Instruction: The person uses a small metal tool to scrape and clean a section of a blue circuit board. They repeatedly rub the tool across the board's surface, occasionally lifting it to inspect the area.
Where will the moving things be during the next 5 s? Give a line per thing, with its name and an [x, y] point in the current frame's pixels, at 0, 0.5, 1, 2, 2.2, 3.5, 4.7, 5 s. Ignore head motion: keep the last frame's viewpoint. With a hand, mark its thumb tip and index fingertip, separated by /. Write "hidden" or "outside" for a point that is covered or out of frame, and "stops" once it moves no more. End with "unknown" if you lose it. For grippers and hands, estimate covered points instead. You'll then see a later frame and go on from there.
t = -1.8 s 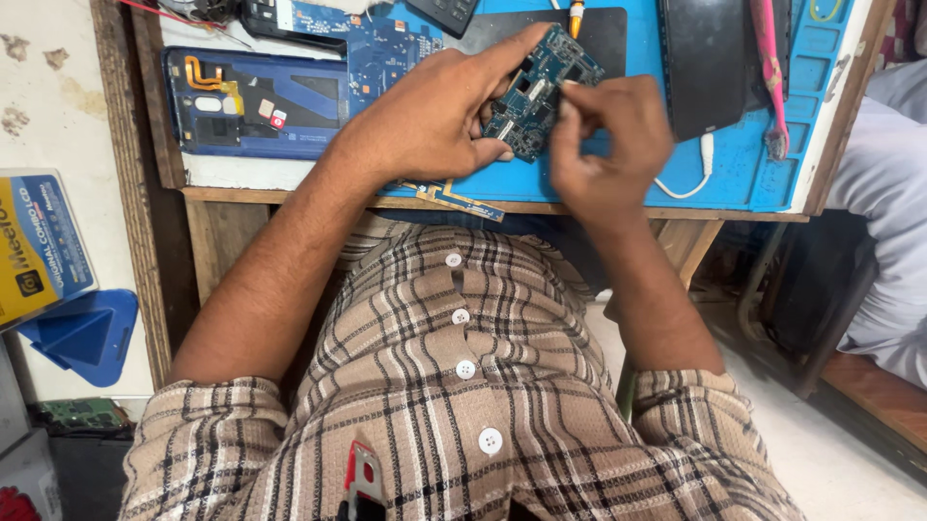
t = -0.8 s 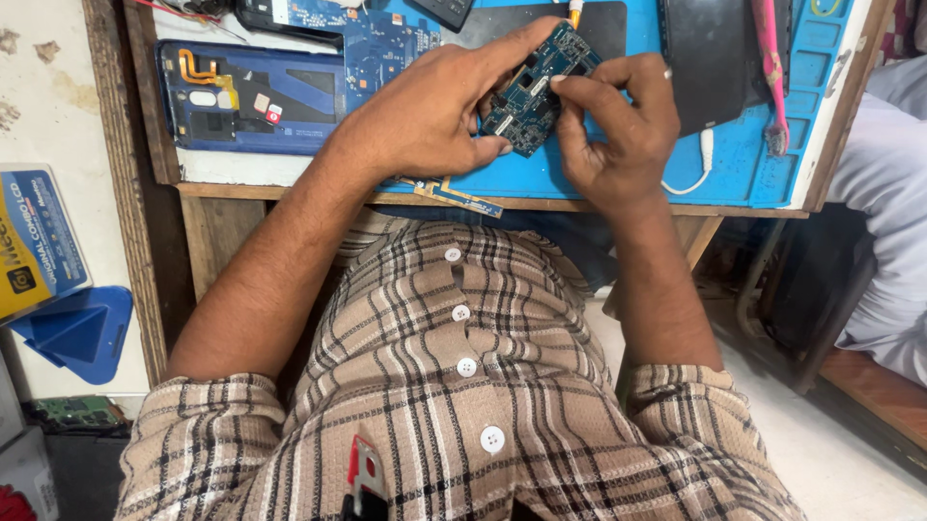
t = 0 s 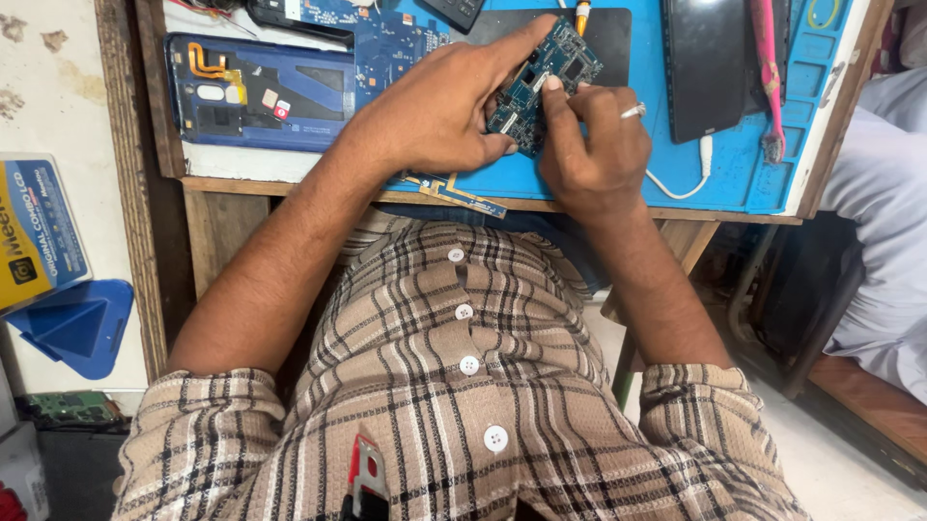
small dark blue circuit board: [542, 87] [539, 82] [568, 80] [557, 84] [556, 86] [545, 90] stops
small thin metal scraping tool: [569, 78] [579, 75] [596, 86] [579, 91] [579, 90] [568, 88] [580, 95] [613, 84]
left hand: [503, 146]/[548, 2] [495, 143]/outside [516, 83]/[533, 55] [516, 79]/[549, 23] [516, 81]/[549, 23] [520, 114]/[546, 38] [520, 120]/[542, 42] [518, 117]/[541, 46]
right hand: [563, 101]/[549, 77] [579, 77]/[586, 63] [606, 81]/[611, 81] [588, 102]/[591, 90] [587, 103]/[589, 90] [589, 100]/[584, 86] [589, 99]/[595, 85] [626, 75]/[634, 76]

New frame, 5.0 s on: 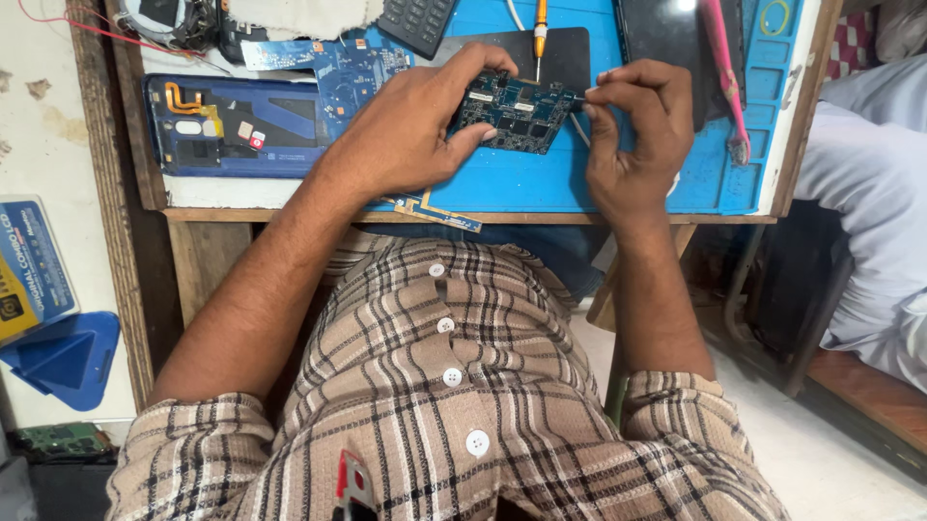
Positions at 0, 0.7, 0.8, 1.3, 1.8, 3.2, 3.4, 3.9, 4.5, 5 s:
small thin metal scraping tool: [578, 98] [549, 110] [547, 107] [538, 106] [533, 102] [539, 105] [539, 106] [541, 104] [541, 100] [528, 104]
right hand: [590, 89]/[597, 90] [558, 116]/[555, 106] [557, 109]/[555, 98] [547, 112]/[552, 108] [544, 110]/[545, 108] [549, 108]/[553, 106] [549, 111]/[551, 105] [555, 106]/[553, 102] [553, 101]/[554, 100] [543, 110]/[542, 106]

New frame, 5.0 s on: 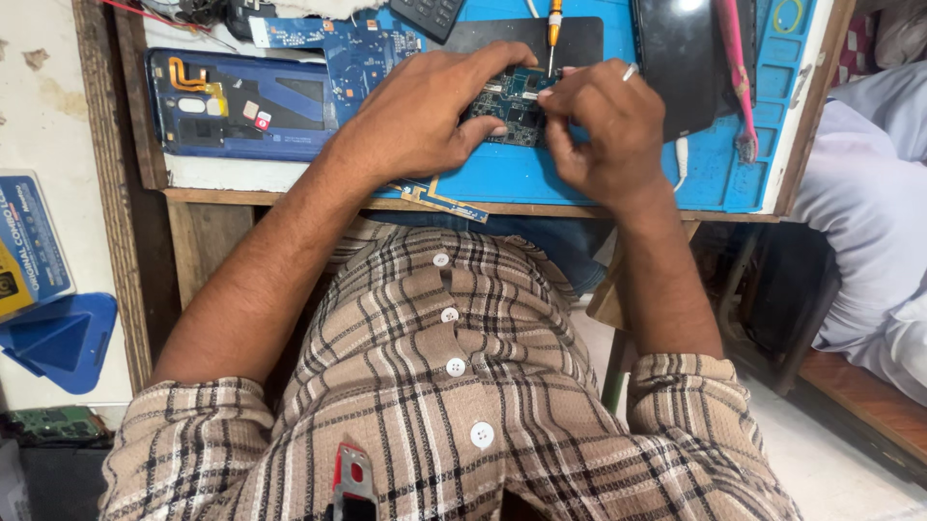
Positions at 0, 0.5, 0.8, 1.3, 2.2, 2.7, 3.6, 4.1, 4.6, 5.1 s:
small dark blue circuit board: [517, 106] [519, 104] [519, 103] [522, 86] [502, 57] [531, 97] [510, 49] [515, 50] stops
small thin metal scraping tool: [539, 98] [549, 102] [555, 103] [584, 96] hidden hidden [554, 89] [562, 85] [560, 87] [576, 80]
left hand: [506, 133]/[529, 56] [502, 129]/[523, 49] [501, 128]/[525, 52] [503, 107]/[528, 15] [481, 72]/outside [512, 105]/[542, 30] [494, 72]/outside [498, 67]/outside [498, 65]/outside [500, 61]/outside
right hand: [552, 105]/[553, 100] [541, 122]/[538, 110] [566, 106]/[567, 101] [601, 93]/[607, 87] [637, 251]/[683, 205] [642, 237]/[650, 203] [556, 119]/[564, 83] [569, 113]/[567, 95] [571, 111]/[565, 88] [590, 108]/[583, 85]

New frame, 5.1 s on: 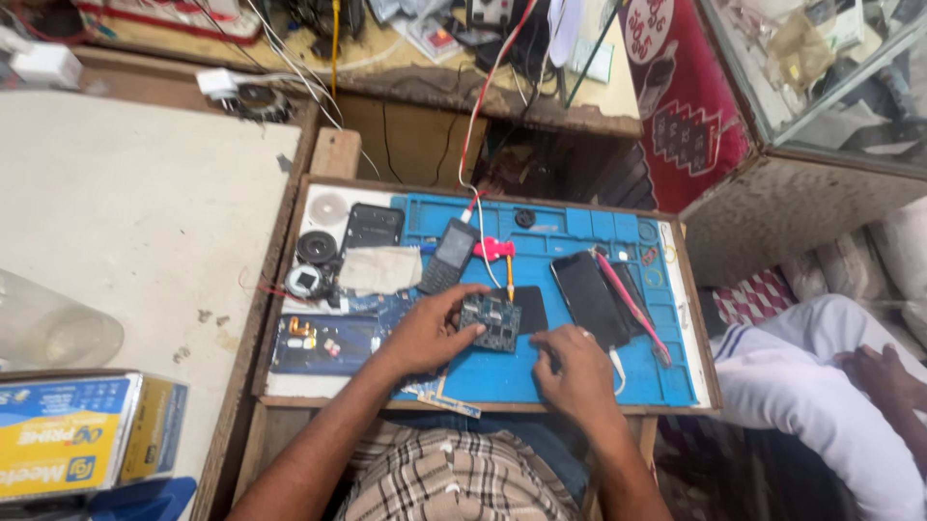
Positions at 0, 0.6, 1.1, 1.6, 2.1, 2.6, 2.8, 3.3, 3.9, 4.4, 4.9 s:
left hand: [479, 329]/[488, 287] [488, 334]/[498, 291] [491, 331]/[494, 317] [490, 323]/[495, 272] [493, 327]/[500, 290] [498, 354]/[495, 293] [501, 348]/[495, 288] [489, 341]/[497, 290] [489, 343]/[497, 289] [489, 341]/[488, 280] [492, 342]/[490, 279]
right hand: [543, 353]/[535, 340] [546, 340]/[545, 333] [542, 345]/[541, 338] [541, 348]/[537, 340] [547, 345]/[543, 332] [703, 292]/[706, 280] [640, 301]/[639, 294] [563, 317]/[565, 310] [658, 297]/[654, 291] [539, 323]/[536, 314] [546, 320]/[542, 312]

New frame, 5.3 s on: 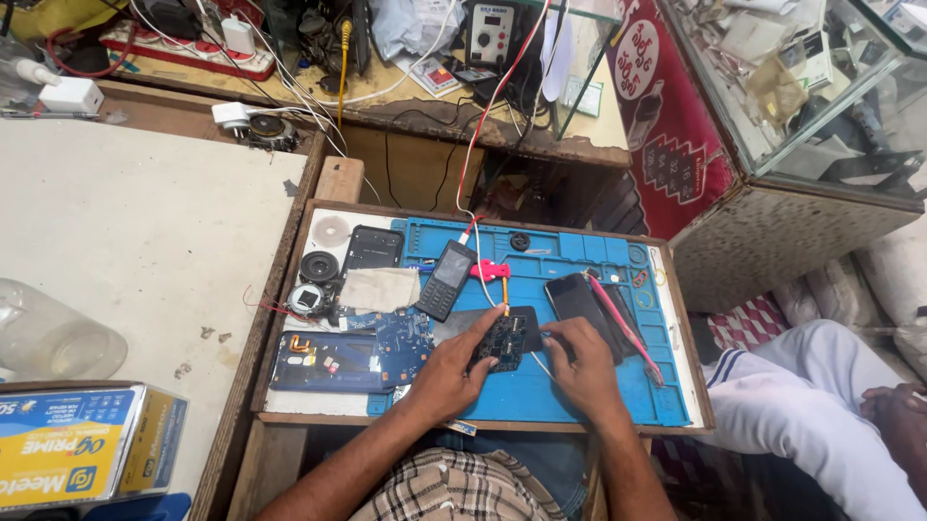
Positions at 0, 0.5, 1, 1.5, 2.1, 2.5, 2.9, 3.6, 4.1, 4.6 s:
small thin metal scraping tool: [540, 336] [541, 340] [541, 344] [539, 344] [544, 346] [542, 345] [555, 339] [526, 351] [532, 357] [522, 354]
right hand: [547, 340]/[545, 326] [554, 343]/[549, 315] [551, 342]/[550, 333] [551, 346]/[550, 338] [558, 345]/[555, 336] [554, 346]/[553, 339] [557, 342]/[557, 333] [536, 353]/[532, 346] [542, 363]/[540, 358] [530, 355]/[528, 353]

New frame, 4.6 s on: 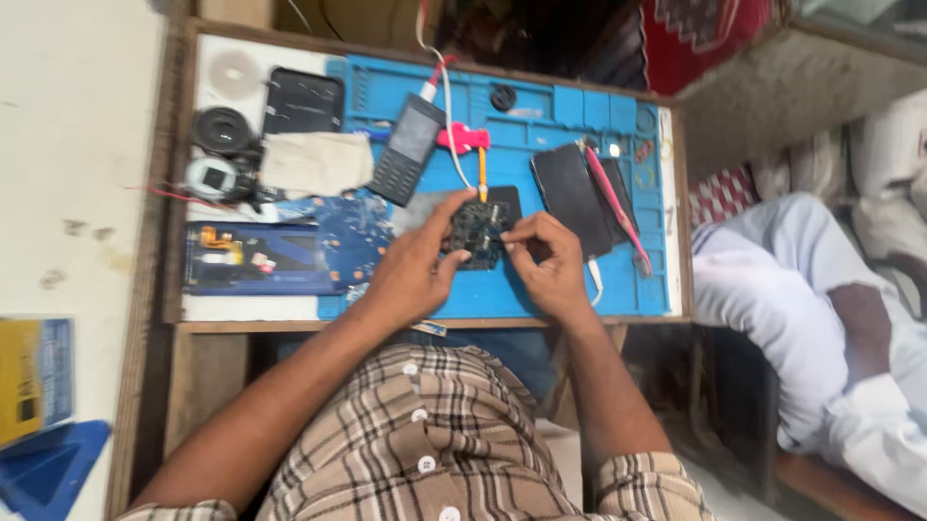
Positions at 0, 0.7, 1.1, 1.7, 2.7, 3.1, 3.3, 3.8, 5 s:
left hand: [464, 260]/[468, 189] [469, 263]/[466, 181] [474, 254]/[466, 173] [467, 253]/[456, 193] [471, 259]/[463, 229] [482, 270]/[465, 212] [477, 266]/[471, 210] [472, 263]/[477, 220] [469, 275]/[474, 201]
right hand: [509, 243]/[506, 240] [508, 254]/[503, 250] [512, 247]/[508, 241] [513, 238]/[509, 237] [512, 243]/[507, 245] [509, 246]/[508, 244] [511, 245]/[512, 246] [506, 242]/[507, 242] [482, 263]/[487, 256]

